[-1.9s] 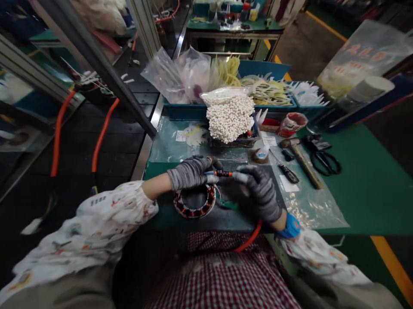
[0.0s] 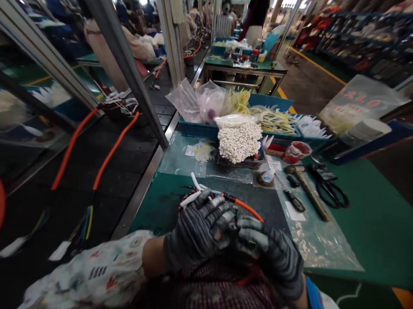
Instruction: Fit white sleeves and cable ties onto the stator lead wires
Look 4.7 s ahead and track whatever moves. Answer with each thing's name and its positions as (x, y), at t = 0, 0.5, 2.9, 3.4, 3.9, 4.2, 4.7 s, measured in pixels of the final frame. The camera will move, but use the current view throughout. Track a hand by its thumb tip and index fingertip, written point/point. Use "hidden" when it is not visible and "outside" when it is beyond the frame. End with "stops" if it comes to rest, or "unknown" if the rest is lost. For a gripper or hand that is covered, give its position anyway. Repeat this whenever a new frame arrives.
stator with orange cable and white-sleeved leads: (203, 220) (197, 213) (208, 228) (218, 227) (216, 225) (227, 220) (215, 204)
left hand: (232, 233)/(236, 216) (185, 158)/(191, 161) unknown
right hand: (241, 241)/(235, 232) (237, 203)/(227, 197) (213, 258)/(201, 264) (223, 248)/(225, 217) (224, 249)/(233, 216) (239, 244)/(230, 228) (219, 216)/(213, 197)

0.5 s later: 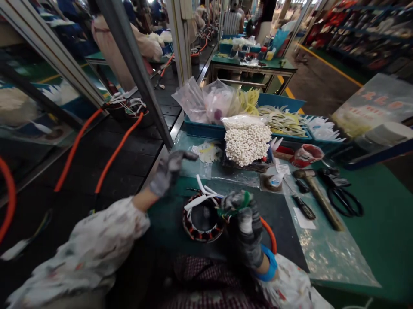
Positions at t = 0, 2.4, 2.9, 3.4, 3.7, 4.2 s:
stator with orange cable and white-sleeved leads: (203, 217) (214, 233) (224, 233) (222, 230) (234, 226) (221, 208)
right hand: (245, 210)/(234, 202) (220, 266)/(206, 271) (229, 255)/(232, 223) (230, 256)/(240, 222) (246, 252)/(237, 234) (225, 221)/(220, 200)

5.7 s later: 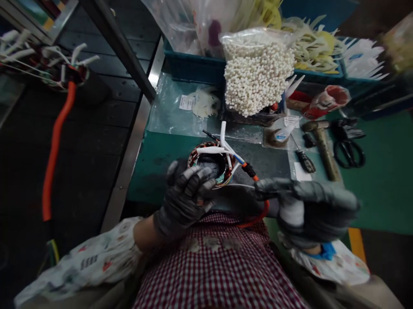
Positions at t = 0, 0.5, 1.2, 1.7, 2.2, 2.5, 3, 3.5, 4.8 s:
thin white cable tie: hidden (219, 166) hidden hidden (230, 170) (235, 175) (235, 165) (239, 153) (245, 150)
left hand: (217, 192)/(213, 181) (220, 189)/(218, 182) (221, 188)/(220, 182) (221, 189)/(223, 180) unknown

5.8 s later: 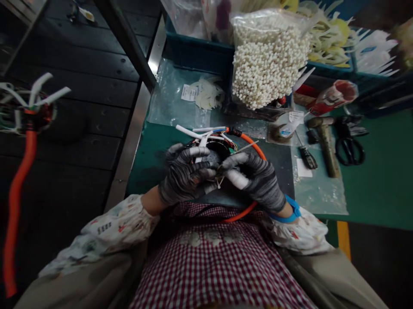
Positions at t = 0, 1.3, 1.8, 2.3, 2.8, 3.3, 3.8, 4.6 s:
stator with orange cable and white-sleeved leads: (214, 158) (208, 158) (212, 157) (217, 175) (214, 177) (216, 176) (231, 175) (243, 161)
small white glue bottle with blue label: (286, 130) (286, 130) (312, 123) (237, 203) (240, 209) (242, 208) (261, 202) (273, 184)
thin white cable tie: (245, 148) (233, 148) (237, 146) (256, 199) (243, 202) (242, 200) (255, 190) (264, 162)
thin white cable tie: (219, 182) (211, 191) (215, 190) (222, 220) (224, 224) (224, 222) (232, 221) (254, 206)
right hand: (224, 172)/(222, 170) (303, 130)/(305, 129) (303, 124)/(305, 124) (231, 209)/(227, 195) (235, 207)/(232, 204) (236, 207)/(230, 203) (253, 202)/(249, 191) (263, 178)/(267, 179)

